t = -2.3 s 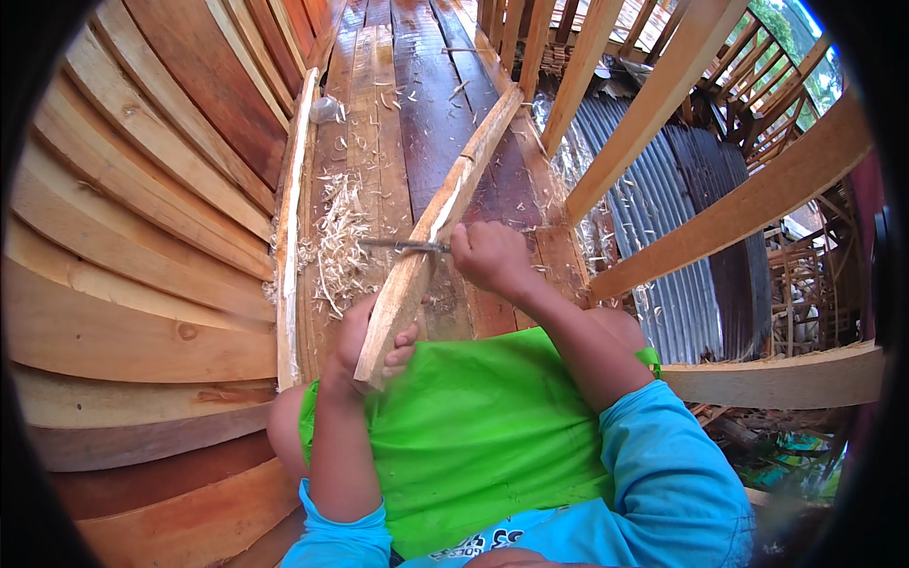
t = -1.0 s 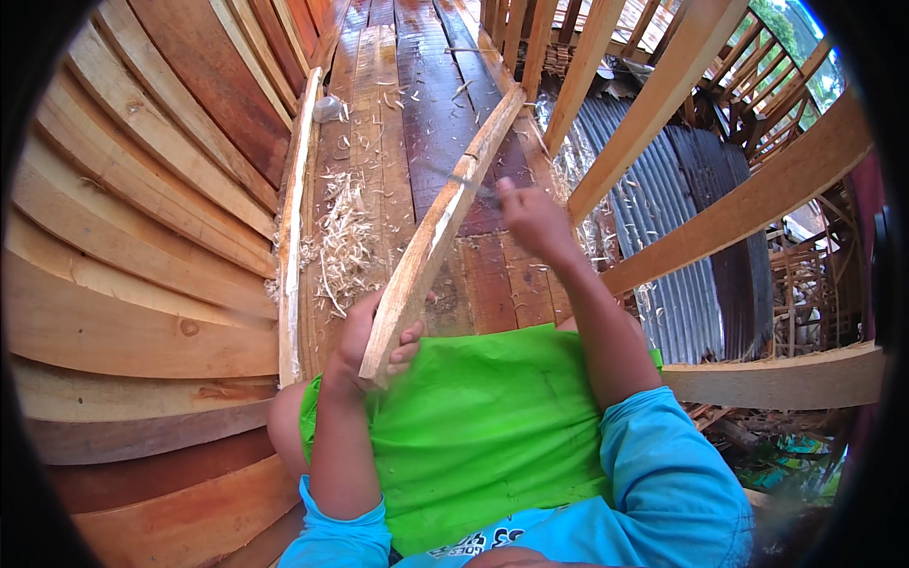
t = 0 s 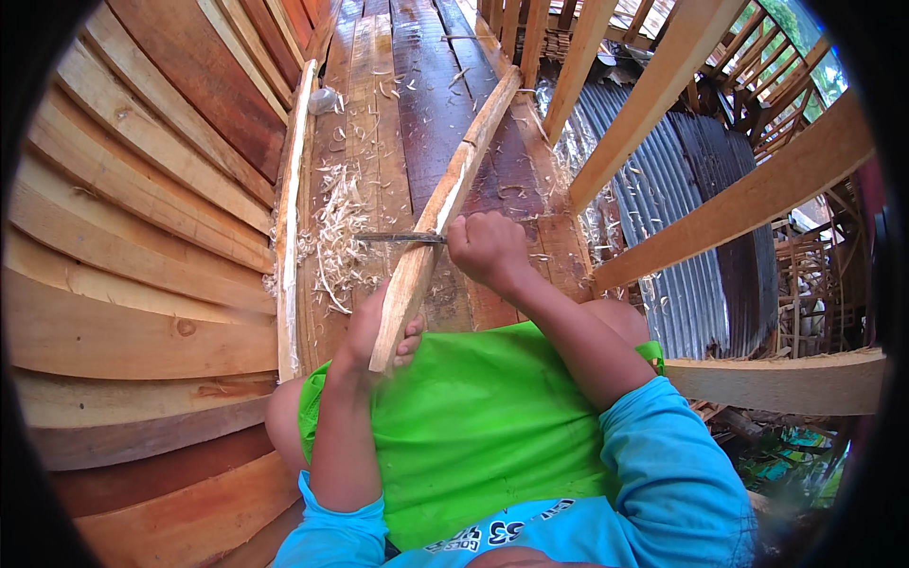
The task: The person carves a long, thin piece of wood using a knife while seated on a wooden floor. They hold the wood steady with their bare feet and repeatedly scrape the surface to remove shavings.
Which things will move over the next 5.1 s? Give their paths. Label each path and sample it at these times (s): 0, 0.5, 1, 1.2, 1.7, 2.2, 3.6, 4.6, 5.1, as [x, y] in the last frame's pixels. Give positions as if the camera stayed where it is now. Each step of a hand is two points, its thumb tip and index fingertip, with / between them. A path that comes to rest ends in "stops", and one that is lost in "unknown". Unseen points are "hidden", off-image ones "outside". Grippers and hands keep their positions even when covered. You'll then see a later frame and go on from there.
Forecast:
long thin wooden stick: [438, 213] [436, 219] [435, 227] [428, 228] [429, 228] [427, 228] [431, 229] [438, 228] [431, 230]
knife with dark handle: [426, 237] [438, 221] [424, 249] [420, 247] [419, 253] [411, 248] [456, 194] [467, 192] [413, 252]
left hand: [389, 278]/[423, 292] [389, 285]/[428, 295] [384, 288]/[421, 303] [377, 286]/[411, 298] [383, 295]/[427, 296] stops
right hand: [458, 218]/[472, 242] [470, 213]/[478, 239] [456, 230]/[473, 258] [445, 231]/[469, 260] [449, 227]/[467, 250] [447, 237]/[462, 266] [481, 194]/[494, 226] [496, 191]/[506, 215] [447, 231]/[466, 257]

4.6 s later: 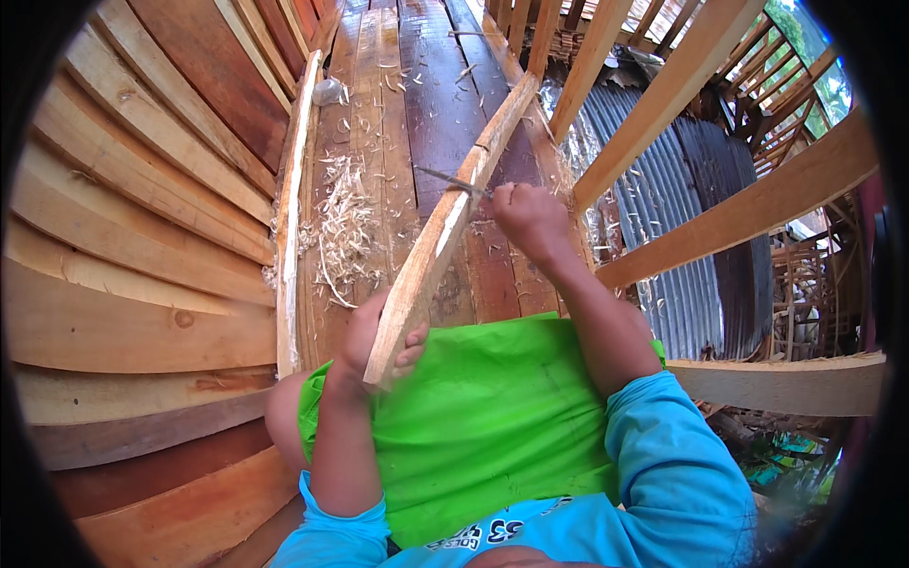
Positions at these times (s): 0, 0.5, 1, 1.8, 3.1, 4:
knife with dark handle: [472, 189] [417, 248] [454, 202] [433, 230] [416, 231] [417, 244]
right hand: [501, 189]/[510, 213] [452, 228]/[470, 254] [480, 199]/[494, 222] [463, 209]/[477, 237] [450, 225]/[469, 251] [454, 217]/[474, 241]

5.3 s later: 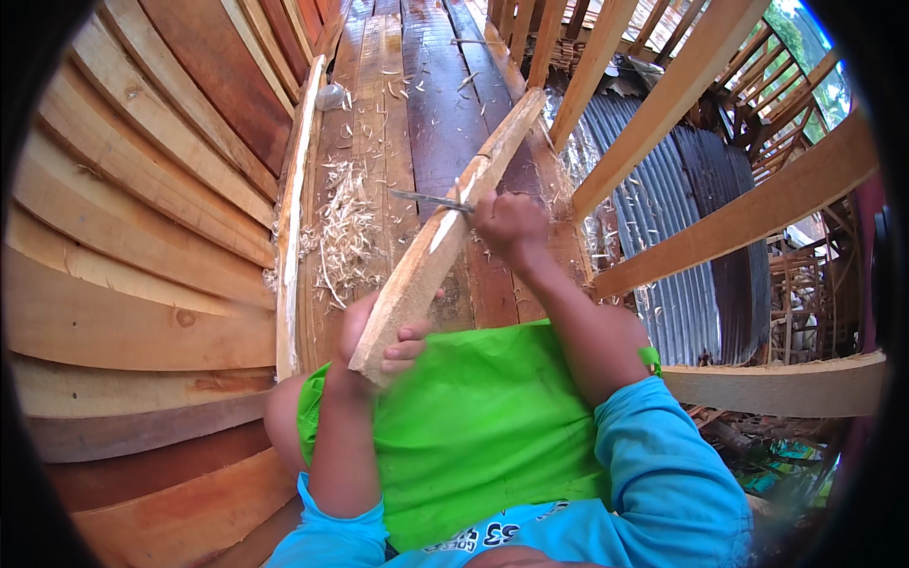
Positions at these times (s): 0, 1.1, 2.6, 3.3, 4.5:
knife with dark handle: [454, 204] [514, 160] [468, 208] [461, 208] [425, 230]
left hand: [394, 289]/[440, 293] [403, 292]/[437, 294] [401, 284]/[432, 294] [391, 286]/[425, 301] [384, 290]/[415, 297]
right hand: [488, 195]/[497, 222] [542, 167]/[540, 190] [503, 195]/[507, 214] [496, 199]/[502, 222] [464, 206]/[477, 231]

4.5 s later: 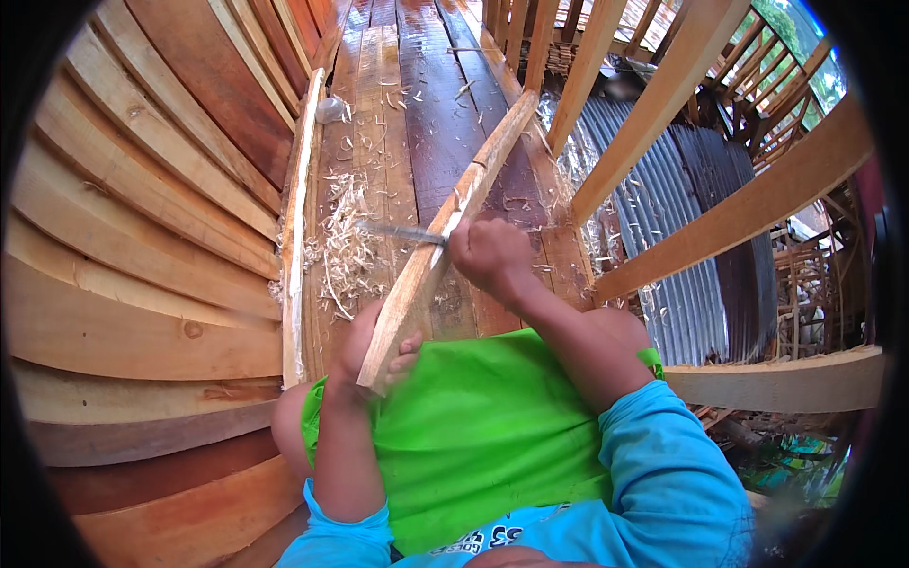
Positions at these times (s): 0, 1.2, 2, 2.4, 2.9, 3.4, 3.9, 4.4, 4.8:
knife with dark handle: [429, 237] [475, 195] [448, 236] [428, 275] [415, 295] [444, 249] [466, 224] [414, 293] [436, 269]
right hand: [467, 212]/[480, 237] [486, 191]/[493, 227] [476, 231]/[485, 244] [446, 251]/[471, 284] [446, 264]/[468, 292] [476, 233]/[488, 261] [495, 215]/[505, 244] [452, 264]/[472, 293] [465, 250]/[479, 278]

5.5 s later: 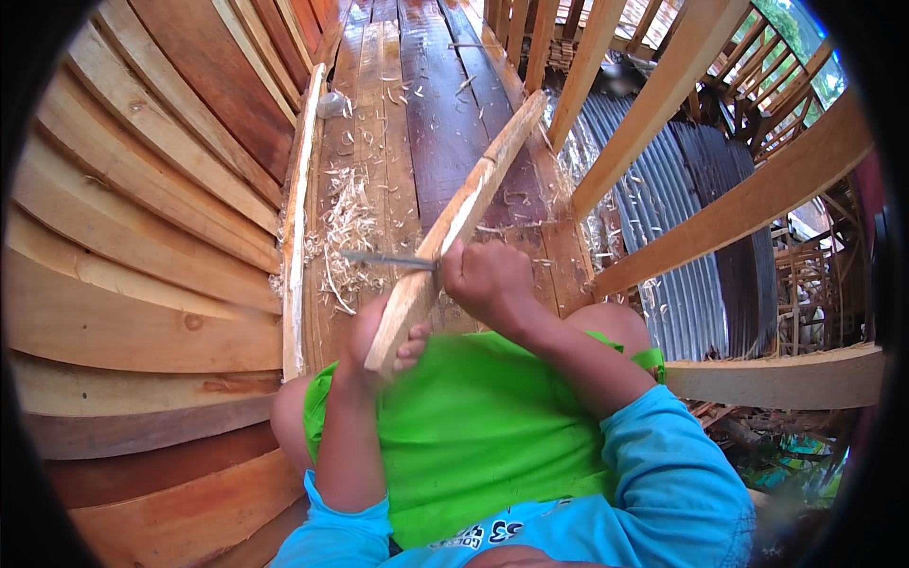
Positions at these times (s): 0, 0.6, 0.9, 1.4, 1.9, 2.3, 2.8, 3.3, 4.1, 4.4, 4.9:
knife with dark handle: [422, 263] [422, 270] [447, 225] [433, 229] [420, 250] [417, 253] [425, 250] [494, 189] [552, 148] [544, 194] [526, 221]
right hand: [458, 245]/[472, 274] [457, 248]/[474, 279] [477, 208]/[493, 241] [451, 233]/[464, 250] [425, 270]/[454, 272] [421, 257]/[459, 289] [431, 243]/[474, 276] [497, 172]/[525, 218] [548, 162]/[566, 191] [551, 208]/[563, 208] [538, 230]/[542, 222]

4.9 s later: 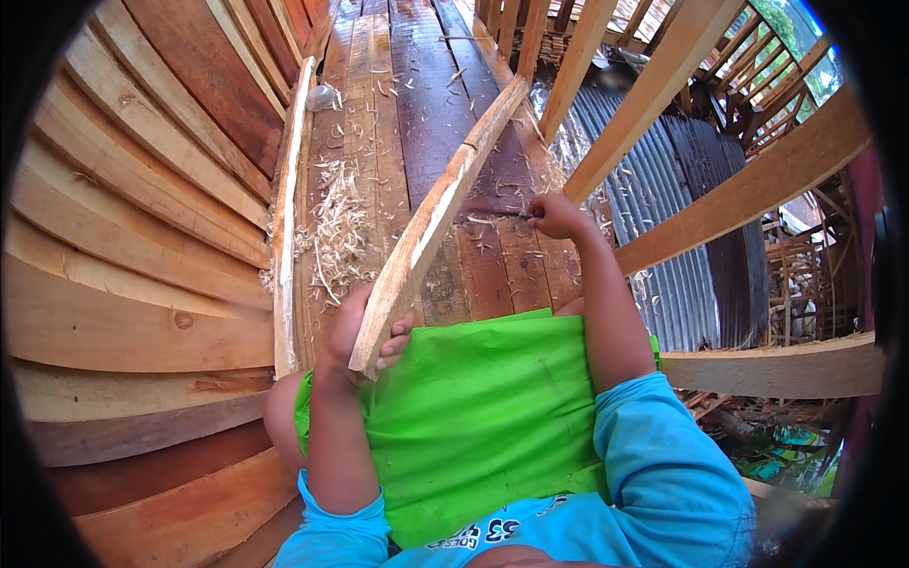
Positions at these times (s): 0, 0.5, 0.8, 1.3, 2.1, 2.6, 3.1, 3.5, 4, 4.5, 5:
knife with dark handle: [517, 213] [543, 198] [572, 184] [556, 186] [535, 178] [552, 200] [560, 205] [544, 185] [530, 204] [566, 203] [505, 236]
right hand: [529, 222]/[533, 213] [549, 207]/[557, 206] [571, 205]/[575, 206] [559, 204]/[559, 201] [531, 195]/[543, 191] [553, 216]/[559, 218] [542, 229]/[544, 239] [525, 207]/[534, 208] [543, 218]/[545, 218] [567, 222]/[566, 220] [513, 257]/[510, 249]

